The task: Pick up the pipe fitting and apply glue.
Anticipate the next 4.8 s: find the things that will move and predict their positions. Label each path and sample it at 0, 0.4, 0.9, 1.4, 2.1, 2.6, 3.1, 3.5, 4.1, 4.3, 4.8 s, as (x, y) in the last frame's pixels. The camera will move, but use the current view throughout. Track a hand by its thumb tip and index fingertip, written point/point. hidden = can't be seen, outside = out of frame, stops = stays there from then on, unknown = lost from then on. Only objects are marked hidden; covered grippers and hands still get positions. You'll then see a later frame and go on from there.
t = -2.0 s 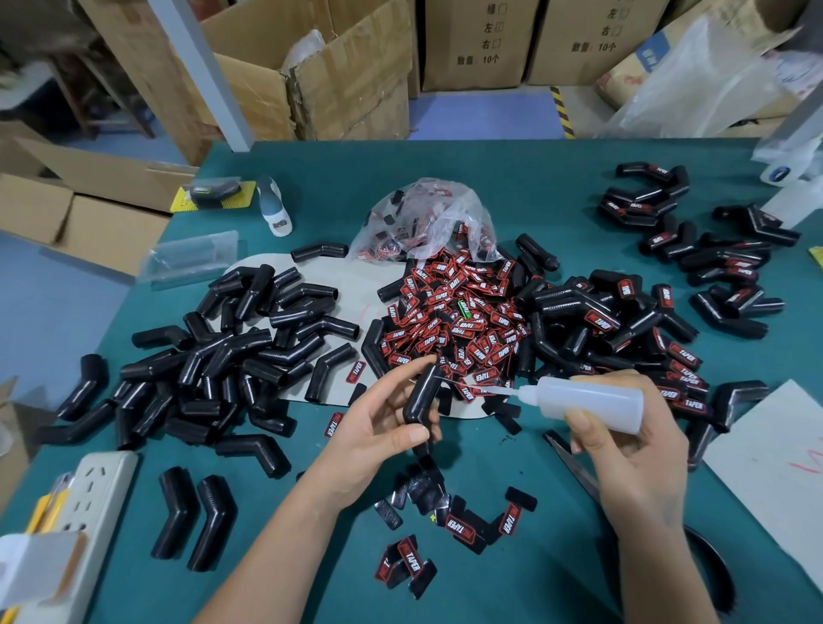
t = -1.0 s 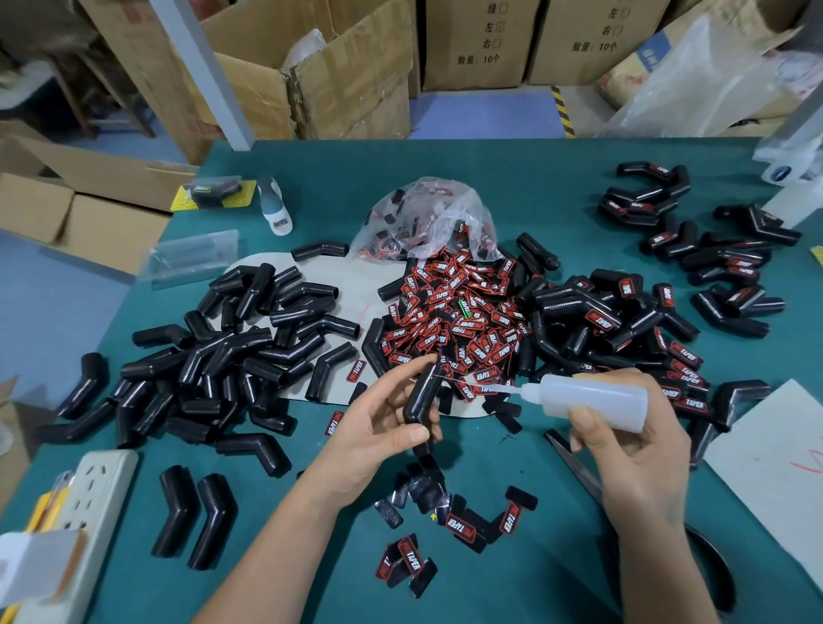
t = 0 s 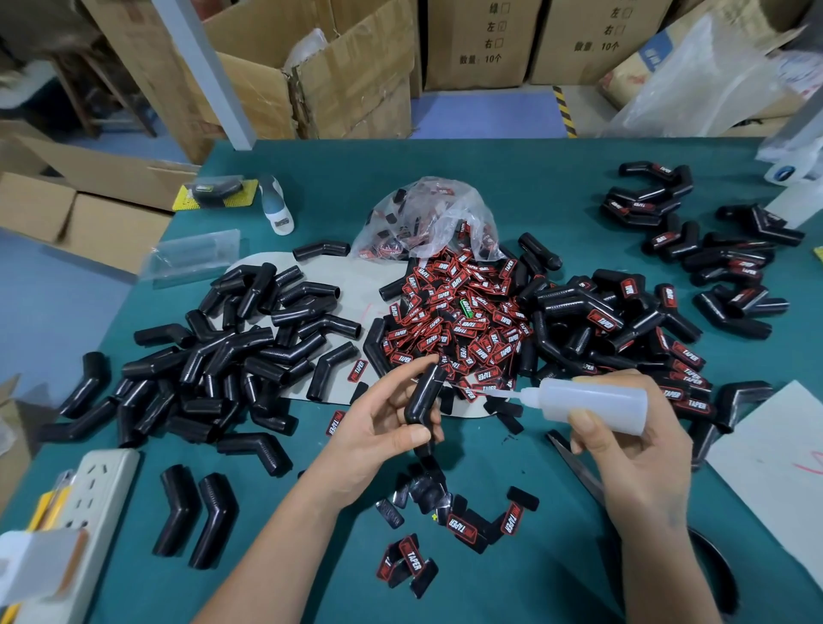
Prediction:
right hand: (576, 406)/(577, 388) (572, 408)/(574, 391) (565, 407)/(578, 391) (569, 414)/(571, 399) (568, 413)/(569, 395) (567, 414)/(564, 397) (564, 413)/(564, 394) (564, 416)/(561, 398) (565, 416)/(564, 396) stops

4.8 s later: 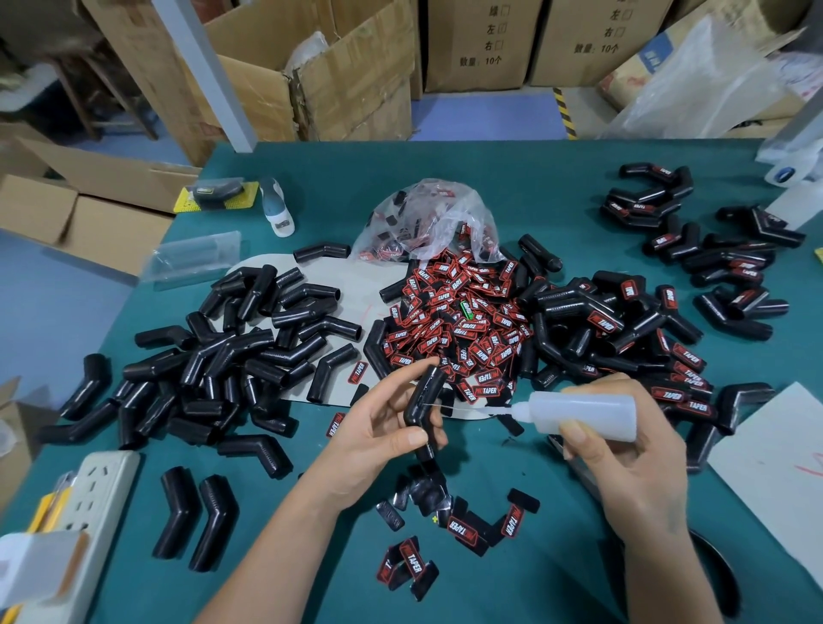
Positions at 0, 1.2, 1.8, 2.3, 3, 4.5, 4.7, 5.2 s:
translucent white glue squeeze bottle: (577, 414) (590, 408) stops
right hand: (568, 417)/(568, 398) (579, 410)/(579, 396) (582, 407)/(581, 391) stops

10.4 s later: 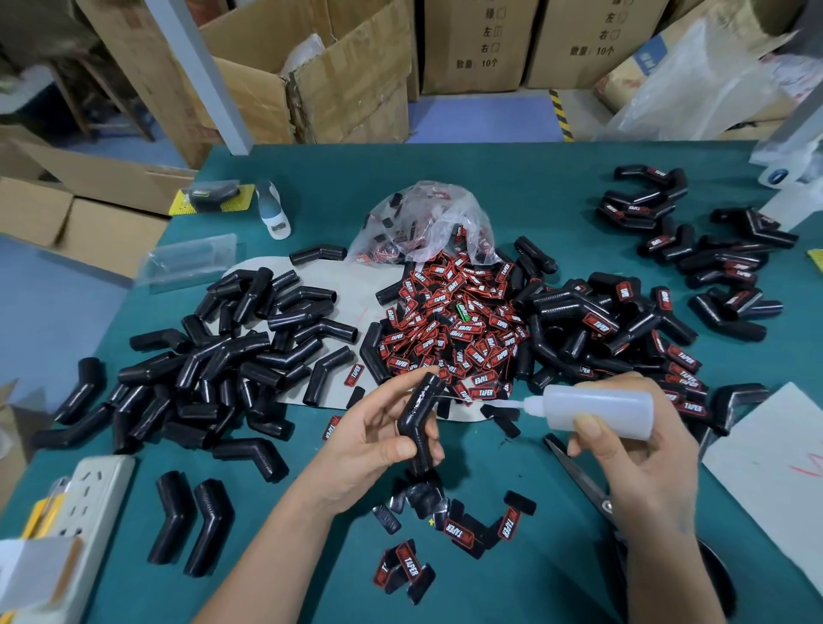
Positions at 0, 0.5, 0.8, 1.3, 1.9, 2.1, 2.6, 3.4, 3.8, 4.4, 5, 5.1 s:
translucent white glue squeeze bottle: (593, 410) (586, 412) (592, 409) (584, 414) (585, 411) (580, 415) (575, 417) (578, 416) (591, 411) stops
right hand: (580, 412)/(580, 395) (574, 417)/(572, 400) (579, 413)/(577, 395) (572, 418)/(569, 400) (574, 416)/(571, 398) (571, 419)/(566, 400) (565, 422)/(562, 406) (568, 419)/(563, 402) (568, 414)/(577, 397) (577, 416)/(575, 398) stops

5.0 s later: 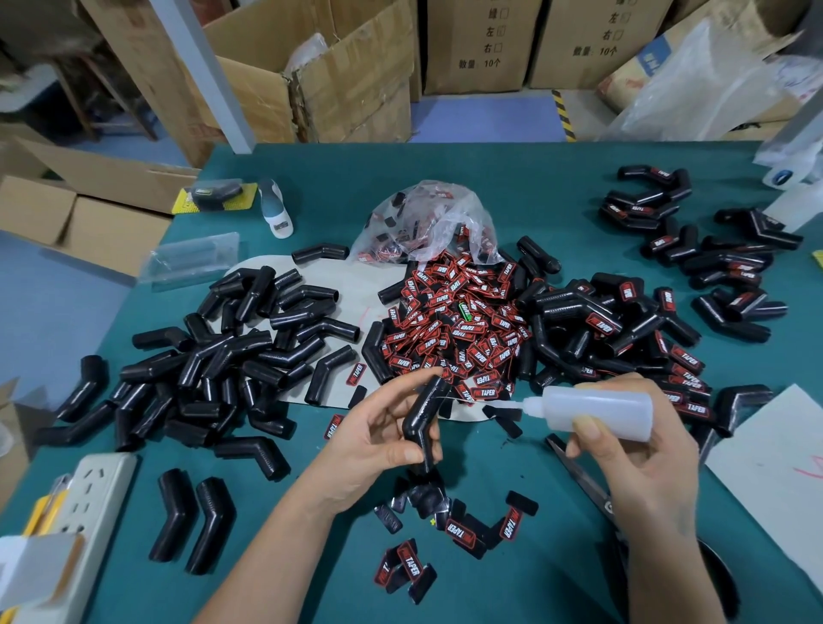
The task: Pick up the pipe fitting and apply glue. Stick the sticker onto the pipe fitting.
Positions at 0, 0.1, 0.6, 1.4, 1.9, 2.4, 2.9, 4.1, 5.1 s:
black angled pipe fitting: (422, 414) (421, 414) (418, 411) (417, 386) (419, 390) (413, 391) (414, 388) (416, 395) (424, 403)
translucent white glue squeeze bottle: (592, 412) (590, 413) (600, 406) (551, 401) (570, 405) stops
red and black logo sticker: hidden hidden hidden hidden hidden (478, 381) (478, 388) (459, 418) (445, 430)
left hand: (433, 439)/(432, 371) (433, 438)/(432, 370) (431, 439)/(430, 369) (412, 403)/(424, 366) (408, 404)/(418, 369) (411, 401)/(415, 375) (408, 401)/(407, 377) (416, 398)/(402, 343) (425, 410)/(412, 355)
right hand: (579, 415)/(579, 400) (578, 417)/(576, 400) (591, 406)/(587, 390) (534, 409)/(545, 384) (544, 403)/(574, 375) (515, 455)/(487, 405) (517, 438)/(492, 397) (455, 424)/(465, 416) (445, 431)/(453, 428)

